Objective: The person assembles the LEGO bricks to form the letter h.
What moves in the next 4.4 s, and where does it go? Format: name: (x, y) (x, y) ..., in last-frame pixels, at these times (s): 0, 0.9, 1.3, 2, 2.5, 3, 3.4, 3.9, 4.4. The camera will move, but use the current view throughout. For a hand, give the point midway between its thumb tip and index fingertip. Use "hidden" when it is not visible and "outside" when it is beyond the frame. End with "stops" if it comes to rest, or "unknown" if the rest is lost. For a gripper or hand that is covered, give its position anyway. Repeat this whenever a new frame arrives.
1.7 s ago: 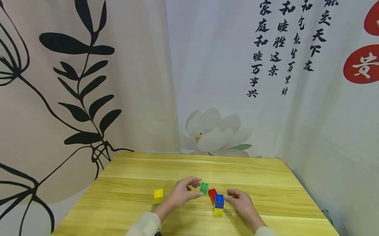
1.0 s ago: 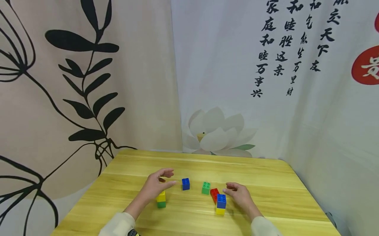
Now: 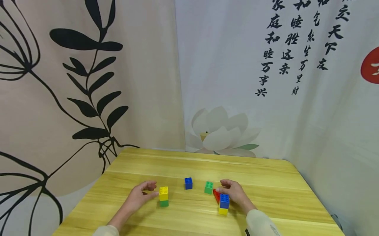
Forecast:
long red brick: (217, 195) (222, 191) (229, 196) (230, 198) (229, 197) (230, 196) (231, 197) (231, 192) (229, 181)
left hand: (155, 186) (157, 190) (159, 190) (162, 191) stops
right hand: (215, 184) (219, 186) (223, 187) (227, 191) (228, 196) (230, 198) (232, 200) (232, 193) (230, 182)

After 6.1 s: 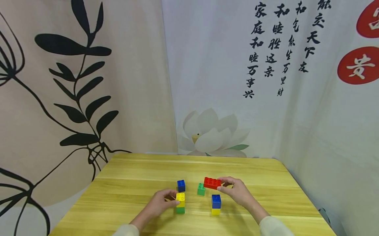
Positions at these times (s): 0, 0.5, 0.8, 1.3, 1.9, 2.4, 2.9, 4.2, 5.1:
long red brick: (213, 184) (211, 185) (210, 186) (209, 189) (208, 191) (208, 193) stops
yellow and green brick stack: (181, 203) (188, 204) (192, 204) (198, 204) (202, 206) stops
left hand: (176, 198) (184, 198) (188, 199) (194, 200) (199, 199) (200, 199) stops
right hand: (213, 184) (212, 185) (211, 186) (209, 188) (208, 190) (208, 192) (209, 193) (209, 194) (211, 199)

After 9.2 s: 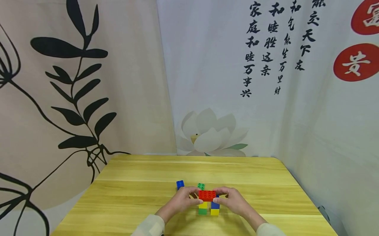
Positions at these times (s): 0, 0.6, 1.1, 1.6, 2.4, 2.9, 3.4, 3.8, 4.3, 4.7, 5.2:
left hand: (200, 198) (200, 198) (200, 197) (199, 198) (199, 199) (199, 199) (199, 199) (199, 200) (187, 201) (178, 193) (173, 186)

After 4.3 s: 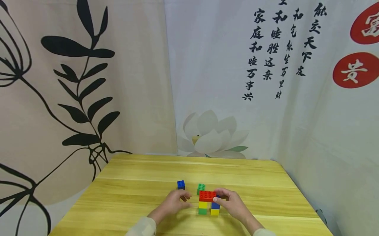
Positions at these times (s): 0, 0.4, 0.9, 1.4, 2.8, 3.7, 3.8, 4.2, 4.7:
single blue square brick: (181, 186) (181, 186) (181, 186) (181, 186) (181, 187) (184, 184) (185, 184) (188, 184) (190, 184)
left hand: (189, 201) (180, 193) (175, 185) (175, 182) (177, 185) (180, 182) (181, 182) (183, 183) (186, 182)

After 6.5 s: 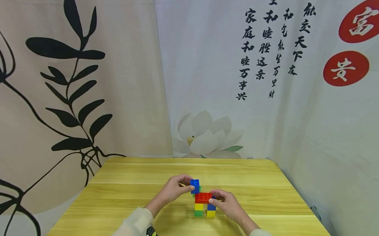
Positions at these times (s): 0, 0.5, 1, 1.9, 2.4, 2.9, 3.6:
single blue square brick: (195, 186) (198, 189) (200, 191) stops
left hand: (191, 184) (194, 186) (195, 189) (196, 190) (196, 190) (196, 190) (193, 191)

